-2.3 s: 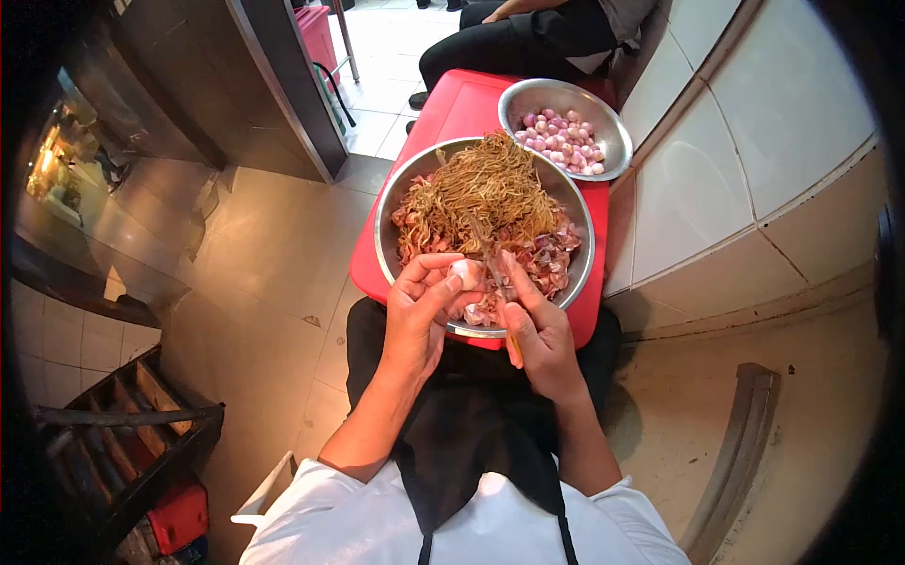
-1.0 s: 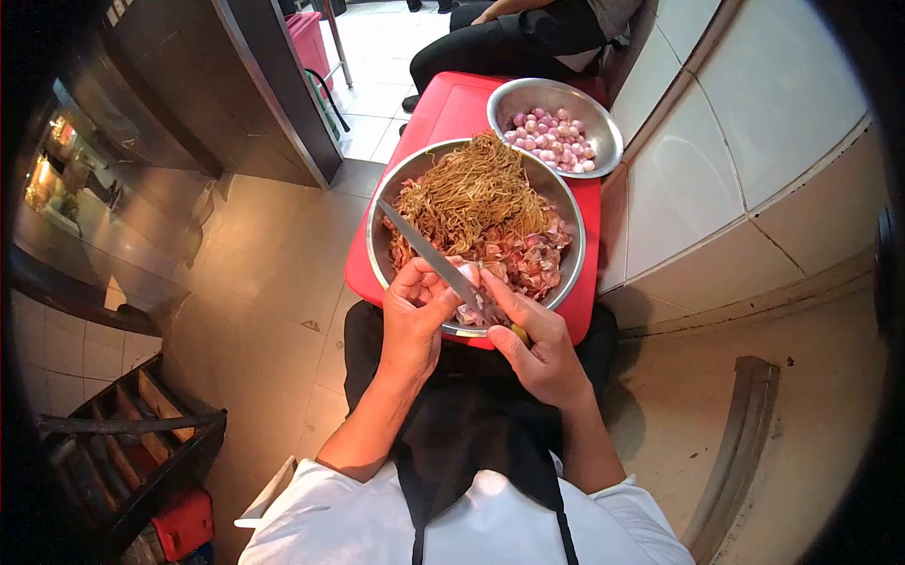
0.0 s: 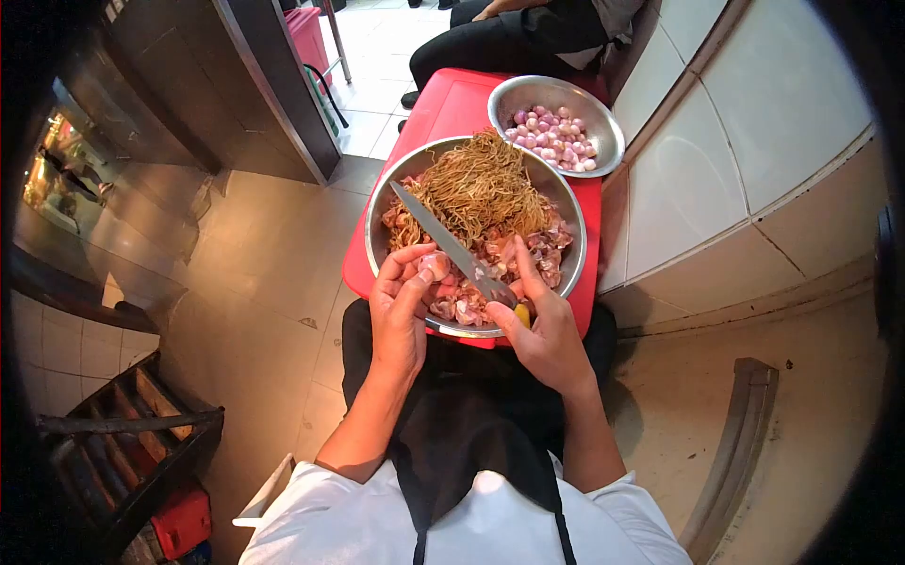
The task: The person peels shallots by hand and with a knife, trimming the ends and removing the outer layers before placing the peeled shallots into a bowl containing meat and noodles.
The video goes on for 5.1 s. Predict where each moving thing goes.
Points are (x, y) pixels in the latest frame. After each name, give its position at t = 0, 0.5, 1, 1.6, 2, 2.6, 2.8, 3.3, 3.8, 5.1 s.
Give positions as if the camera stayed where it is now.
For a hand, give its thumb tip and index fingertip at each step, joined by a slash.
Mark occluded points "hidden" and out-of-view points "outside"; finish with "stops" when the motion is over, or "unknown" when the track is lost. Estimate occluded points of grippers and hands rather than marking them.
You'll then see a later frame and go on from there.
yellow-handled knife: (471, 267) (479, 253) (441, 291) (466, 264) (445, 280) (511, 275) (496, 281) (510, 279) (458, 294) (509, 265)
pale pink shallot: (436, 266) (434, 268) (437, 268) (446, 276) (452, 274) (447, 277) (449, 272) (452, 276) (453, 273) (446, 263)
left hand: (428, 270)/(429, 247) (422, 268)/(429, 250) (417, 267)/(437, 254) (431, 271)/(447, 259) (431, 273)/(446, 260) (430, 276)/(450, 251) (434, 274)/(448, 249) (437, 278)/(454, 254) (428, 271)/(449, 253) (433, 262)/(444, 242)
right hand: (494, 307)/(516, 249) (493, 306)/(511, 252) (467, 332)/(469, 270) (478, 319)/(480, 264) (472, 331)/(471, 273) (506, 297)/(504, 263) (494, 310)/(502, 261) (505, 298)/(507, 265) (483, 334)/(486, 276) (523, 294)/(522, 268)

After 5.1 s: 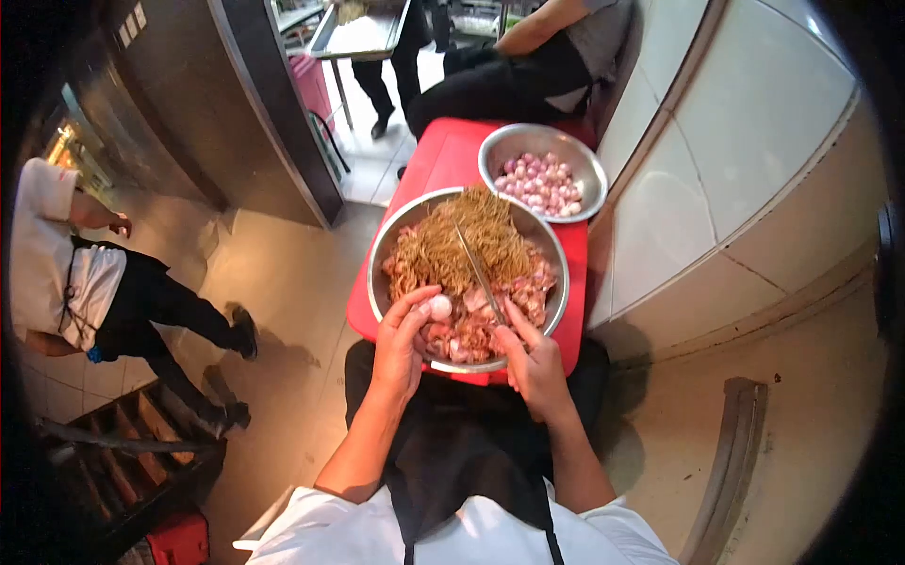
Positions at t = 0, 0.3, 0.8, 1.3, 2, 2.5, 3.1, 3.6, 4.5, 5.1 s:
yellow-handled knife: (495, 307) (546, 314) (547, 325) (528, 317) (533, 312) (543, 315) (523, 311) (501, 317) (474, 340) (454, 329)
pale pink shallot: (438, 307) (475, 230) hidden hidden hidden hidden hidden hidden hidden hidden
left hand: (427, 305)/(437, 288) (475, 225)/(472, 210) (465, 209)/(462, 202) (443, 279)/(433, 243) (436, 229)/(438, 214) (449, 218)/(451, 202) (416, 258)/(411, 225) (441, 318)/(425, 307) (432, 313)/(418, 284) (434, 312)/(422, 291)
right hand: (506, 332)/(507, 309) (554, 323)/(529, 346) (556, 331)/(532, 354) (533, 319)/(532, 293) (535, 319)/(527, 298) (549, 318)/(538, 297) (525, 321)/(524, 298) (504, 326)/(502, 300) (480, 352)/(476, 331) (463, 345)/(458, 324)

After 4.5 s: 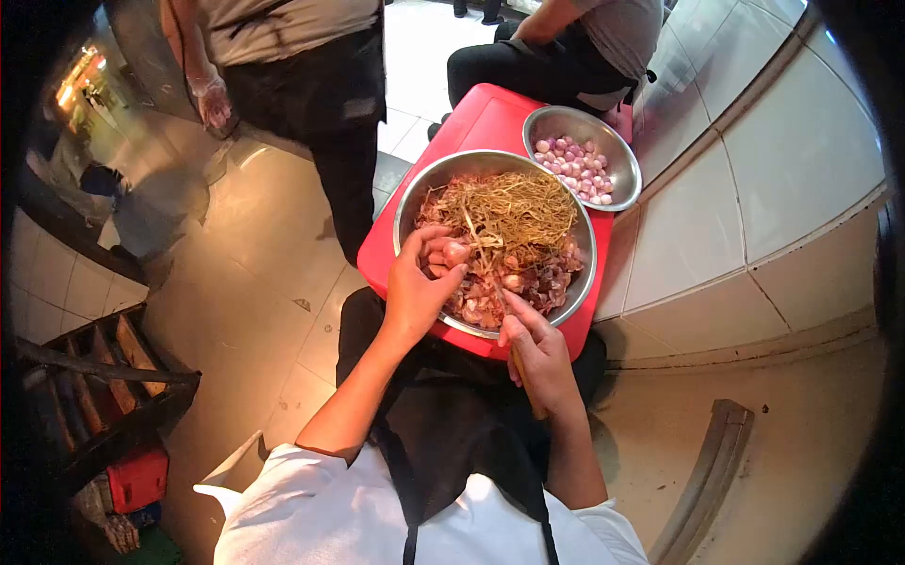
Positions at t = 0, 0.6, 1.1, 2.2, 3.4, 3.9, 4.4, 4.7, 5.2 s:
yellow-handled knife: (503, 305) (484, 289) (486, 281) (518, 274) (481, 280) (476, 281) (483, 278) (481, 278) (481, 288)
purple-pink shallot: (455, 251) (456, 257) (465, 265) (460, 252) (474, 264) (463, 273) (471, 277) (470, 279) (475, 287)
left hand: (463, 268)/(454, 236) (465, 268)/(456, 244) (467, 273)/(464, 252) (469, 268)/(462, 234) (470, 272)/(470, 251) (463, 281)/(456, 253) (474, 279)/(472, 261) (471, 279)/(472, 263) (470, 290)/(477, 279)
right hand: (510, 318)/(505, 296) (493, 307)/(487, 286) (491, 296)/(480, 277) (529, 276)/(509, 284) (492, 317)/(495, 279) (480, 303)/(478, 272) (487, 311)/(493, 277) (481, 305)/(489, 276) (486, 315)/(488, 279)

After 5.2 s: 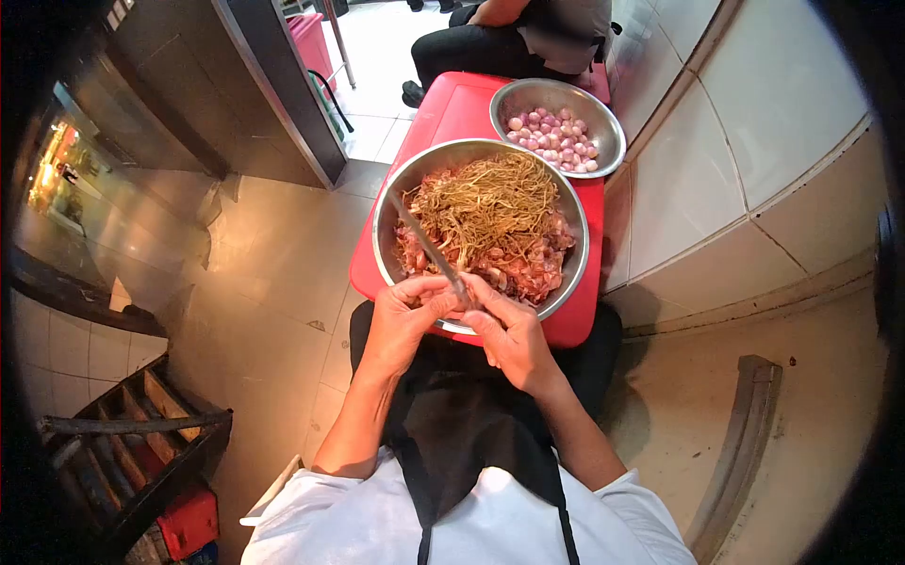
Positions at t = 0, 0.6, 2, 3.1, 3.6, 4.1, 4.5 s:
yellow-handled knife: (460, 290) (478, 270) (479, 272) (462, 279) (466, 271) (496, 262) (453, 275)
purple-pink shallot: (455, 290) (452, 285) (461, 275) (465, 263) (453, 280) (452, 260) (455, 259)
left hand: (449, 294)/(456, 281) (440, 282)/(454, 264) (455, 284)/(456, 259) (449, 271)/(455, 247) (459, 289)/(450, 259) (448, 273)/(445, 243) (451, 276)/(437, 246)
right hand: (468, 317)/(467, 278) (495, 276)/(466, 269) (488, 296)/(478, 268) (480, 314)/(483, 272) (476, 304)/(473, 275) (504, 280)/(494, 252) (474, 309)/(480, 256)

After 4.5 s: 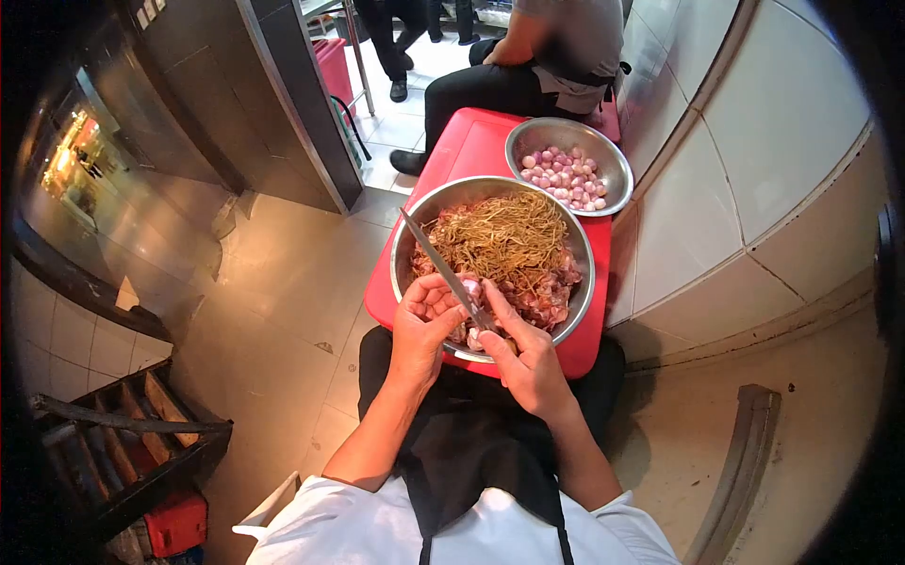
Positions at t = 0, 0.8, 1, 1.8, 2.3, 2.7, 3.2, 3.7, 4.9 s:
yellow-handled knife: (468, 304) (491, 310) (511, 299) (473, 302) (502, 290) (481, 300) (510, 298) (482, 301) (503, 295)
left hand: (465, 305)/(453, 277) (470, 309)/(454, 282) (462, 303)/(456, 277) (462, 296)/(468, 280) (460, 300)/(468, 280) (465, 296)/(470, 276) (476, 303)/(469, 279) (475, 310)/(469, 286) (482, 314)/(480, 283)
right hand: (486, 336)/(493, 288) (495, 327)/(491, 297) (515, 310)/(506, 285) (489, 337)/(491, 288) (505, 321)/(506, 288) (497, 330)/(501, 288) (510, 317)/(508, 291) (498, 330)/(496, 292) (511, 310)/(498, 289)

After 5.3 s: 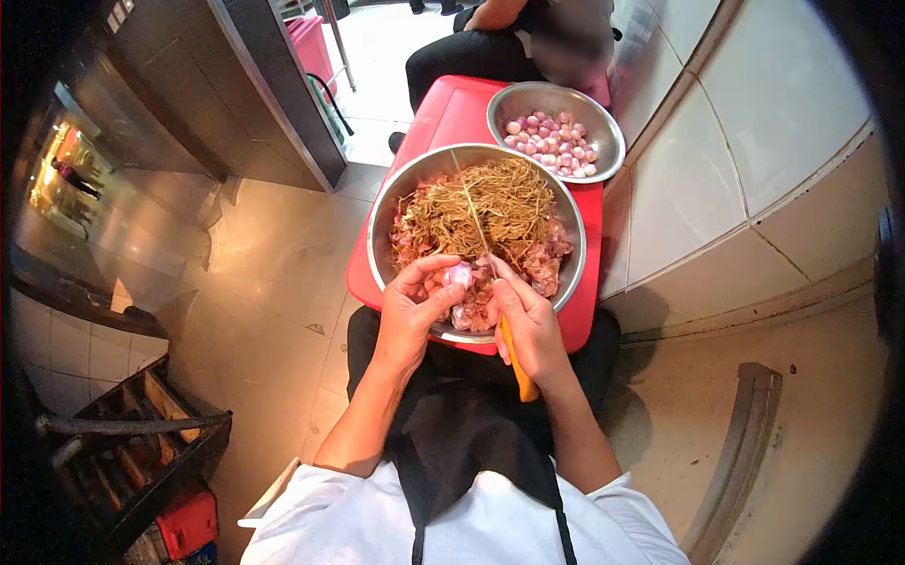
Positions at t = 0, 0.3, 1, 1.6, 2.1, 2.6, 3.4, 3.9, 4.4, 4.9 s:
yellow-handled knife: (493, 274) (476, 284) (486, 273) (462, 280) (479, 277) (473, 280) (486, 275) (483, 287) (486, 292) (505, 298)
purple-pink shallot: (458, 277) (458, 277) (458, 273) (457, 273) (456, 268) (452, 276) (449, 270) (435, 264) (427, 261) (417, 262)
left hand: (461, 289)/(456, 259) (462, 290)/(452, 260) (455, 275)/(456, 250) (460, 288)/(452, 258) (464, 285)/(455, 253) (458, 288)/(448, 258) (441, 264)/(446, 251) (421, 256)/(428, 252) (416, 258)/(424, 244) (407, 261)/(414, 247)
right hand: (499, 286)/(490, 262) (488, 302)/(478, 272) (501, 282)/(474, 269) (481, 309)/(480, 276) (491, 291)/(477, 270) (485, 292)/(466, 273) (495, 290)/(486, 271) (494, 304)/(488, 283) (495, 310)/(488, 287) (514, 307)/(507, 283)

